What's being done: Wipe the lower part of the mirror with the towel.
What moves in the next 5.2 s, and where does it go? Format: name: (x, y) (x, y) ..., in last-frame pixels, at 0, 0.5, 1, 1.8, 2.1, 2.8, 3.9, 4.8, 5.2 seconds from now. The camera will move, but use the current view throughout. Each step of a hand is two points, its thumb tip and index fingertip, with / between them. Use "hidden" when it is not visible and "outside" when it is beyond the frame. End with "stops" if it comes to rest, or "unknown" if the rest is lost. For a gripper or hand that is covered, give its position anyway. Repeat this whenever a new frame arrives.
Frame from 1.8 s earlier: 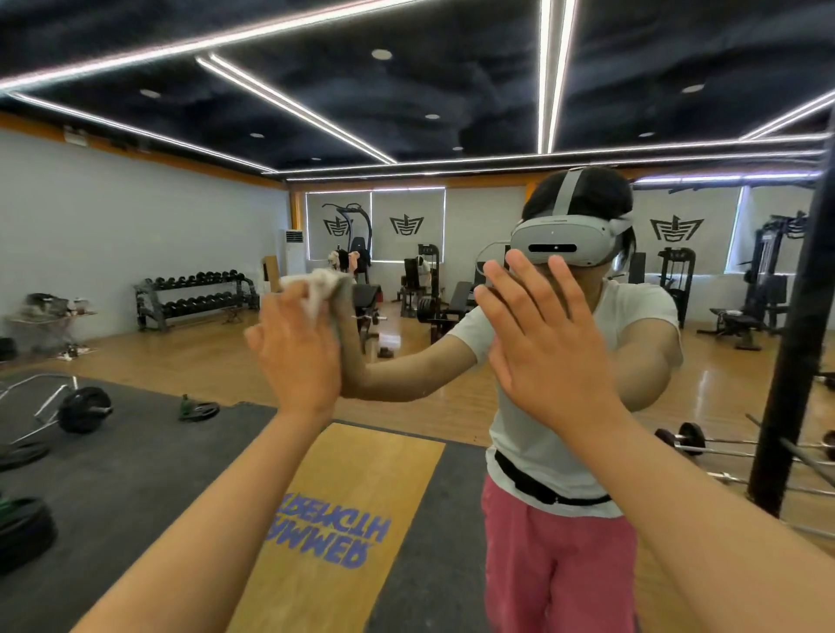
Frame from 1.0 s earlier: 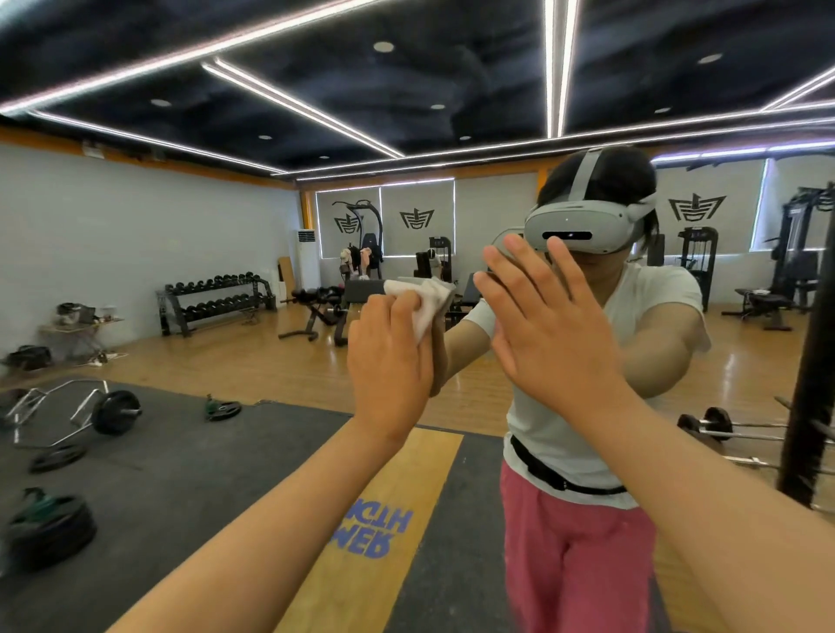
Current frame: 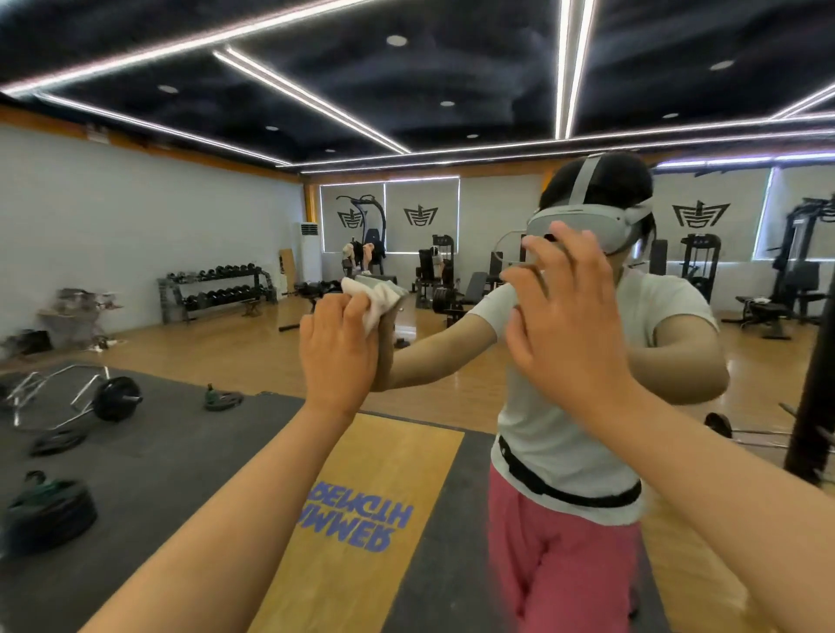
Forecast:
white towel: (368, 301) (315, 288) (331, 289) (240, 279) (253, 280) (209, 280) (184, 273) (125, 289) (135, 288)
left hand: (368, 310)/(360, 301) (317, 300)/(308, 287) (340, 300)/(329, 293) (244, 279)/(231, 282) (255, 289)/(246, 287) (216, 298)/(195, 289) (187, 287)/(175, 280) (102, 318)/(109, 297) (53, 300)/(41, 275)
right hand: (520, 298)/(514, 260) (394, 311)/(386, 267) (395, 305)/(386, 263) (351, 318)/(345, 281) (279, 298)/(279, 267) (245, 288)/(241, 258) (243, 293)/(242, 260) (127, 296)/(129, 286) (138, 307)/(140, 291)

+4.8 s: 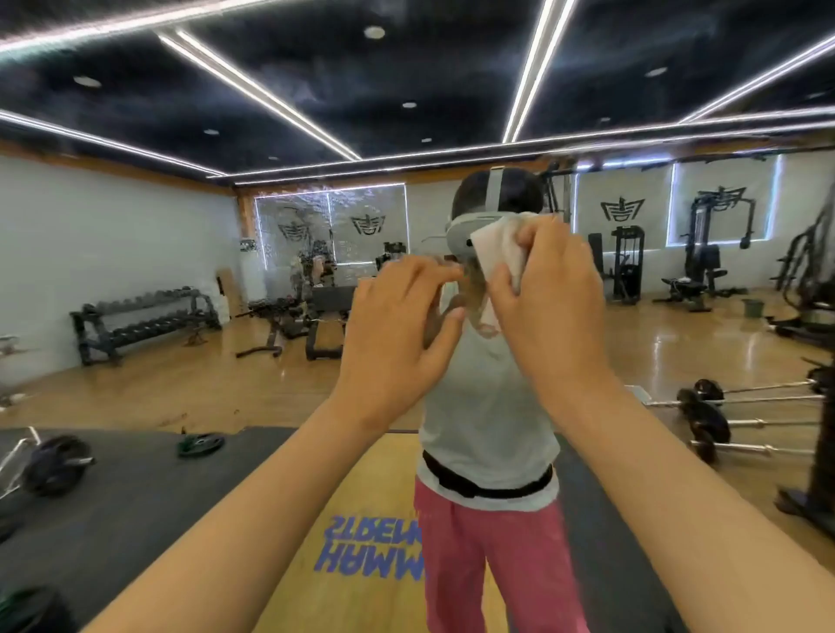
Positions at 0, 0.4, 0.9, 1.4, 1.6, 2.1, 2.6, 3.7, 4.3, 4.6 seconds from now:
white towel: (502, 251) (489, 253) (485, 260) (492, 205) (354, 187) (222, 217) (201, 200) (70, 210) (33, 250) outside
left hand: (457, 305)/(454, 271) (286, 295)/(257, 255) (294, 316)/(261, 267) (298, 316)/(268, 266) (250, 315)/(239, 259) (114, 304)/(100, 257) (130, 320)/(120, 271) outside outside outside
right hand: (503, 263)/(520, 244) (497, 283)/(504, 256) (484, 311)/(490, 262) (485, 219)/(511, 185) (347, 193)/(370, 161) (227, 244)/(234, 217) (193, 217)/(212, 181) (58, 222)/(81, 201) (42, 274)/(37, 252) outside

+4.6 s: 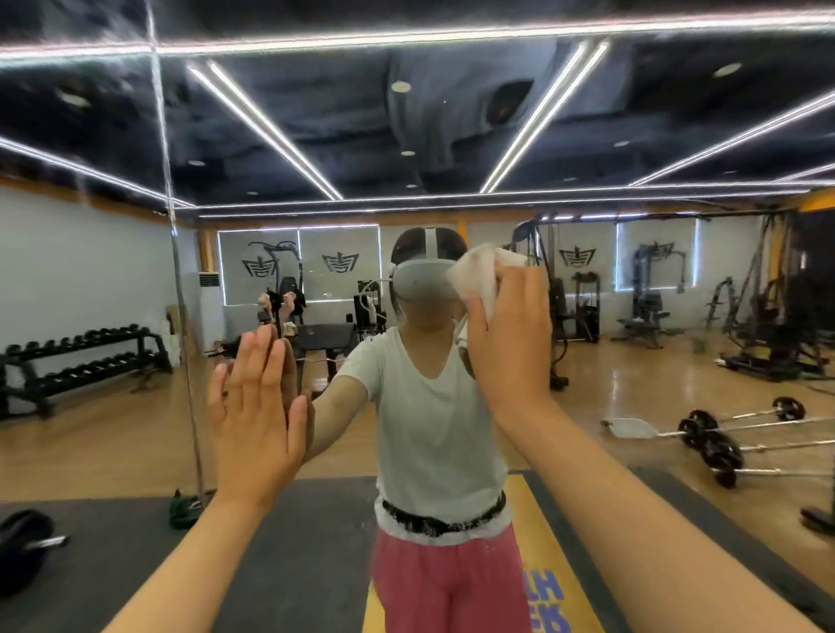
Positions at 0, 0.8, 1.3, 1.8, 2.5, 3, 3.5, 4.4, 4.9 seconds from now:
white towel: (481, 275) (491, 269) (357, 244) (210, 292) (205, 313) (400, 309) (197, 329) (390, 331) (568, 336)
left hand: (297, 389)/(269, 334) (294, 391)/(272, 340) (179, 365)/(151, 311) (176, 366)/(155, 315) (169, 366)/(153, 313) (173, 367)/(154, 314) (171, 366)/(152, 313) (200, 367)/(172, 319) (447, 400)/(440, 341)
right hand: (475, 292)/(493, 277) (497, 289)/(502, 257) (350, 249)/(374, 229) (217, 322)/(216, 278) (208, 340)/(213, 300) (391, 316)/(419, 307) (186, 346)/(211, 313) (393, 350)/(406, 324) (572, 356)/(592, 336)

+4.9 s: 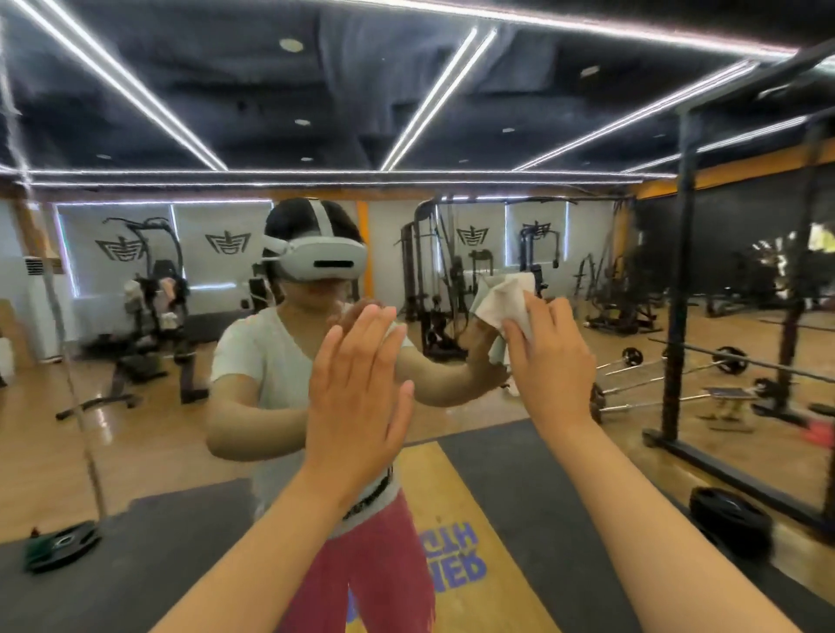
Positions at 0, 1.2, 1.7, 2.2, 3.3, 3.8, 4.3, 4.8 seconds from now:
white towel: (506, 303) (579, 272) (593, 287) (553, 295) (707, 287) (796, 260) (716, 269) (751, 270)
left hand: (403, 374)/(393, 314) (504, 359)/(498, 314) (502, 359)/(497, 314) (501, 358)/(494, 313) (679, 330)/(675, 294) (678, 327)/(676, 298) (673, 329)/(674, 301) (680, 331)/(679, 302)
right hand: (510, 321)/(527, 301) (579, 290)/(590, 264) (600, 305)/(599, 280) (560, 319)/(567, 285) (705, 297)/(712, 281) (805, 255)/(809, 255) (719, 284)/(721, 262) (753, 271)/(756, 264)

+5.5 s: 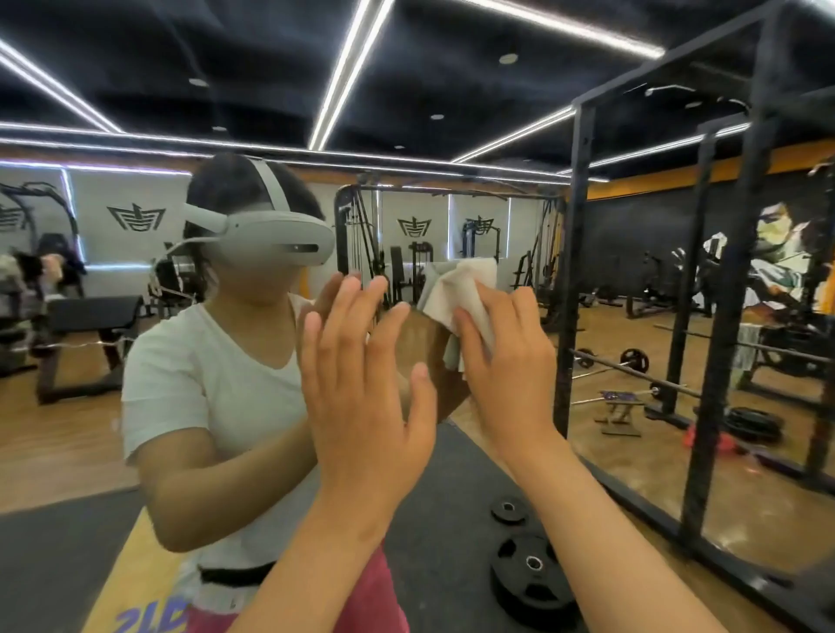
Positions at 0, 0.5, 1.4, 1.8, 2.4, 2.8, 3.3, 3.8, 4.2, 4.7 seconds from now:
white towel: (461, 296) (577, 287) (571, 313) (602, 305) (640, 311) (673, 303) (708, 296) (794, 302) (746, 295) (810, 282)
left hand: (410, 354)/(395, 294) (474, 336)/(461, 284) (470, 348)/(457, 303) (468, 351)/(458, 306) (484, 350)/(460, 308) (674, 358)/(666, 312) (679, 334)/(678, 291) (685, 328)/(681, 293) (690, 327)/(685, 296) (790, 307)/(790, 277)
right hand: (465, 308)/(476, 283) (573, 291)/(585, 280) (574, 328)/(572, 298) (618, 326)/(607, 296) (638, 329)/(648, 306) (680, 322)/(681, 299) (710, 311)/(716, 288) (800, 307)/(804, 298) (746, 307)/(753, 284) (818, 291)/(820, 276)

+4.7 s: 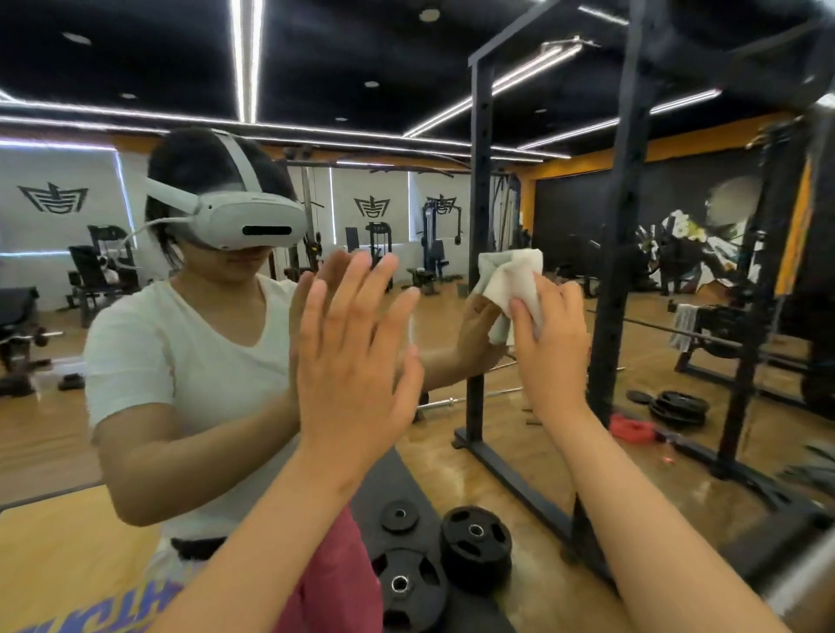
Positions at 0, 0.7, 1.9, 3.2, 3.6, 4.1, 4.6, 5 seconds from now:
white towel: (514, 285) (569, 271) (602, 297) (705, 285) (683, 288) (693, 280) (688, 279) (744, 254)
left hand: (401, 336)/(402, 283) (489, 274)/(487, 217) (591, 295)/(585, 264) (644, 295)/(644, 251) (646, 295)/(644, 252) (651, 295)/(646, 255) (671, 289)/(669, 254) (709, 290)/(708, 252)
right hand: (519, 299)/(530, 274) (575, 282)/(580, 259) (604, 318)/(602, 290) (710, 294)/(713, 281) (689, 297)/(687, 281) (697, 292)/(702, 268) (691, 293)/(692, 269) (750, 267)/(752, 247)

